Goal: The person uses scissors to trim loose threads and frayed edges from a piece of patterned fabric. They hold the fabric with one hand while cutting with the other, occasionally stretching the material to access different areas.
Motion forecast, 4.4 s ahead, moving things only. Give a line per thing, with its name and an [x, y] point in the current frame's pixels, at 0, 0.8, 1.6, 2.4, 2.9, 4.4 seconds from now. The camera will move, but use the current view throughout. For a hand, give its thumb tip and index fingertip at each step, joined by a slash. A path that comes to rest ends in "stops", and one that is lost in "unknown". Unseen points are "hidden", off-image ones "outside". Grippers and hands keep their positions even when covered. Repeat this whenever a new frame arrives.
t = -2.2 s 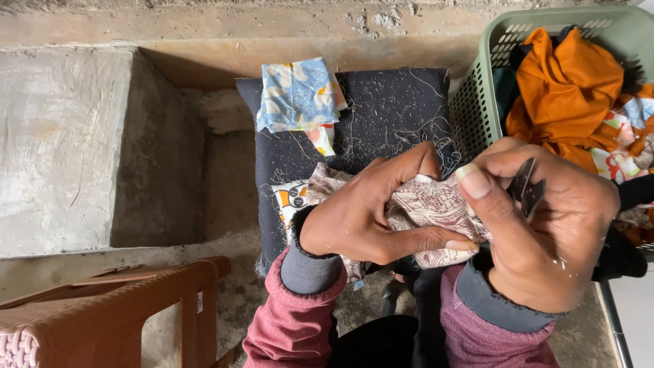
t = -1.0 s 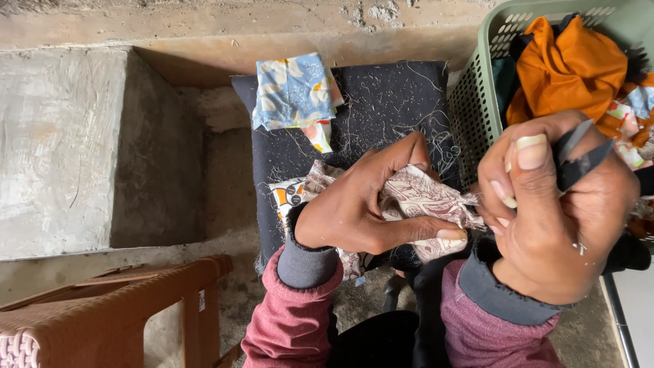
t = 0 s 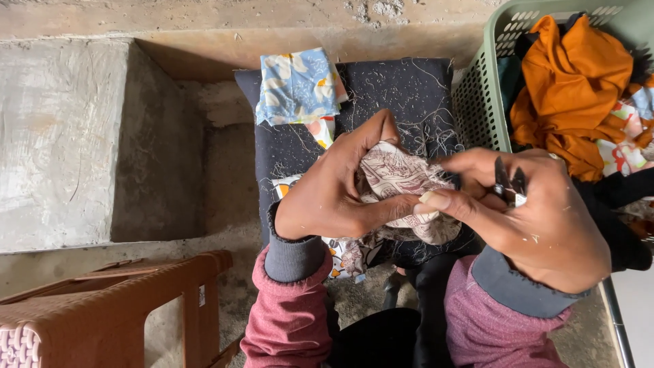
cream fabric with maroon print: [401, 184] [405, 187] [382, 172] [404, 182] [422, 181] [428, 186]
small black thread snips: [509, 186] [550, 151] [474, 161] [594, 176] [616, 176] [606, 189]
left hand: [427, 202]/[388, 169] [439, 215]/[404, 169] [410, 177]/[361, 147] [352, 119]/[297, 133] [362, 119]/[302, 135] [396, 151]/[402, 152]
right hand: [435, 205]/[442, 177] [505, 143]/[501, 168] [424, 214]/[404, 153] [502, 155]/[527, 150] [545, 151]/[563, 149] [515, 153]/[537, 154]

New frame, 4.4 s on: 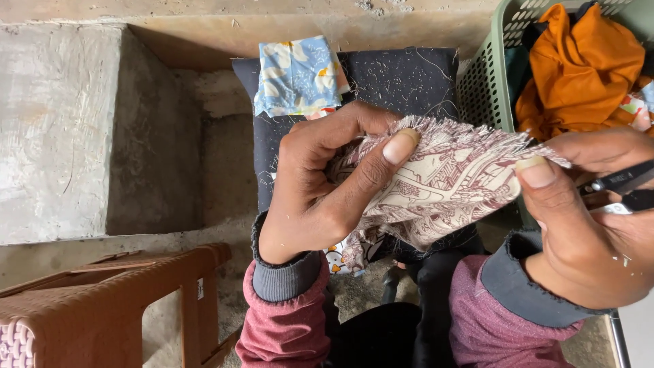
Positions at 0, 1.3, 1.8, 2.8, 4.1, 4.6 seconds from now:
cream fabric with maroon print: [434, 184] [459, 183] [424, 189] [396, 168] [346, 162] [350, 164]
small black thread snips: [623, 189] [620, 196] [546, 188] [576, 181] [583, 192] [579, 170]
left hand: [404, 149]/[409, 150] [455, 170]/[455, 115] [417, 129]/[413, 152] [309, 82]/[318, 97] [172, 64]/[202, 101] [159, 63]/[183, 106]
right hand: [527, 150]/[549, 151] [518, 154]/[545, 150] [457, 207]/[491, 193] [483, 186]/[541, 198] [497, 212]/[521, 203] [496, 187]/[520, 180]

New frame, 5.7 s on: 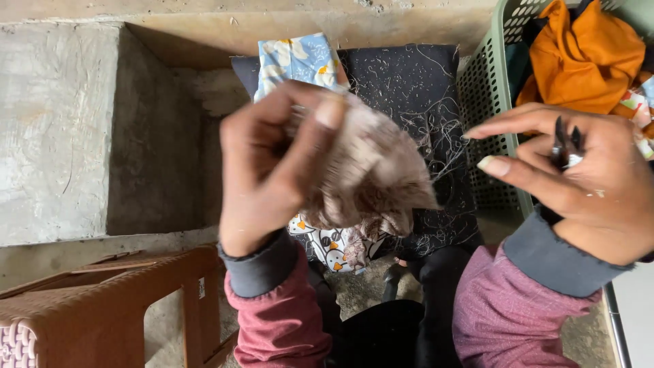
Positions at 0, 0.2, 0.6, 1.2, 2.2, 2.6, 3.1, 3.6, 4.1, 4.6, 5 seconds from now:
cream fabric with maroon print: [368, 169] [402, 183] [380, 164] [325, 166] outside [384, 331] [390, 327] [374, 363] outside outside outside
small black thread snips: [567, 146] [515, 162] [468, 161] [472, 154] [595, 306] [525, 344] [518, 340] outside [521, 325] [583, 354] [505, 321]
left hand: [331, 110]/[341, 126] [405, 140]/[403, 152] [360, 97]/[364, 114] [144, 67]/[170, 98] [312, 315]/[278, 275] [422, 350]/outside outside outside outside unknown
right hand: [484, 174]/[473, 135] [445, 203]/[431, 144] [412, 199]/[452, 190] [434, 183]/[459, 185] [513, 316]/[497, 312] outside/[434, 330] [454, 342]/[457, 335] outside/[480, 365] [451, 334]/[472, 337] outside/[523, 366] [471, 351]/[486, 346]

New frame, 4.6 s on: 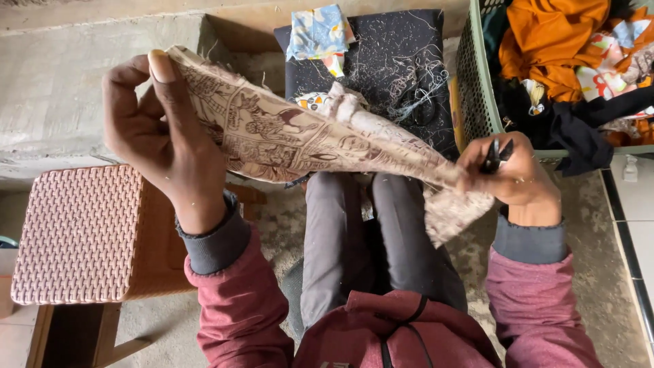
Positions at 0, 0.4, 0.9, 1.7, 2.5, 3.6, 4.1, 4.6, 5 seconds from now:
cream fabric with maroon print: [317, 138] [303, 150] [312, 164] [328, 160] [329, 137] [331, 165] [342, 163] [350, 142] [352, 139]
small black thread snips: [496, 158] [458, 176] [448, 157] [444, 156] [354, 157] [425, 170] [446, 169] [443, 165] [452, 163]
left hand: [160, 68]/[167, 83] [134, 67]/[144, 86] [140, 151]/[142, 157] [205, 171]/[213, 177] [302, 171]/[300, 167] [167, 174]/[149, 182] [203, 173]/[206, 178] [391, 186]/[391, 161] [391, 171]/[377, 175]
right hand: [462, 194]/[456, 182] [431, 203]/[444, 200] [422, 180]/[421, 176] [419, 173]/[420, 171] [317, 175]/[319, 172] [405, 199]/[423, 188] [426, 192]/[450, 184] [417, 185]/[423, 185] [420, 183]/[432, 183]

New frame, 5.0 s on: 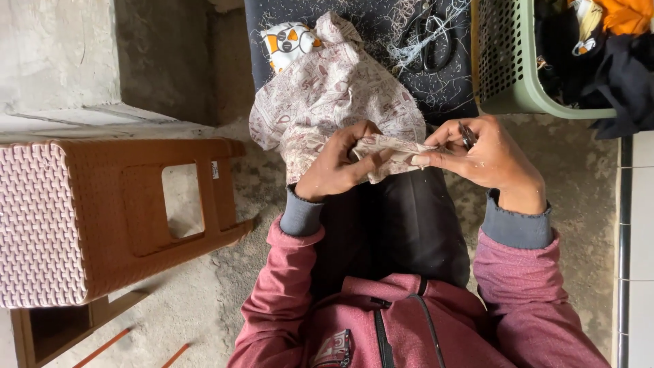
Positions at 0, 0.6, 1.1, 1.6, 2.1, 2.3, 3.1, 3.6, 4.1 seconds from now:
cream fabric with maroon print: [337, 104] [332, 95] [325, 97] [328, 97] [327, 97] [327, 98] [334, 105] [331, 103] [325, 100]
small black thread snips: [467, 136] [468, 133] [465, 131] [435, 144] [442, 147] [443, 144] [449, 115] [430, 73] [409, 52]
left hand: [389, 154]/[371, 158] [370, 150]/[337, 119] [366, 144]/[339, 130] [363, 152]/[342, 132] [360, 152]/[337, 134] [359, 152]/[336, 134] [349, 148]/[332, 142] [340, 132]/[340, 124] [340, 144]/[340, 149]
right hand: [424, 161]/[439, 160] [420, 146]/[417, 148] [416, 135]/[416, 134] [385, 169]/[390, 156] [394, 156]/[392, 158] [397, 152]/[395, 155] [397, 124]/[399, 122] [377, 83]/[391, 94] [369, 56]/[372, 66]

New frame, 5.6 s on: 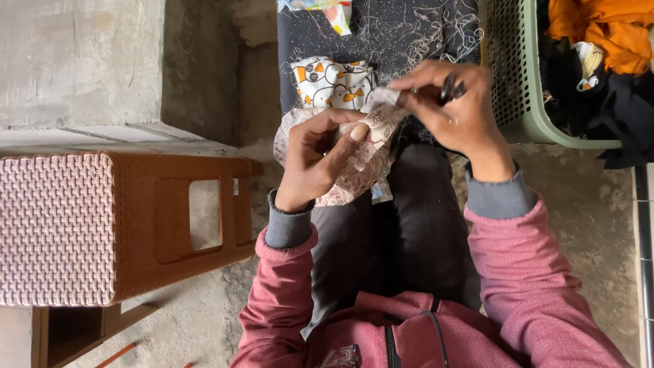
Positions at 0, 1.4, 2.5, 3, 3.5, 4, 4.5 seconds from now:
cream fabric with maroon print: [353, 158] [340, 131] stops
small black thread snips: [451, 90] [439, 145] [442, 154] [434, 161] [447, 158] [439, 149] [443, 145]
left hand: [363, 131]/[367, 123] [384, 165]/[380, 156] [390, 169]/[378, 150] [393, 158]/[393, 150] [388, 152]/[385, 150] [392, 156]/[388, 154] [393, 167]/[389, 161]
right hand: [400, 92]/[397, 85] [385, 151]/[388, 144] [391, 154]/[401, 154] [388, 157]/[391, 161] [395, 151]/[404, 157] [395, 141]/[397, 147] [402, 132]/[401, 141]

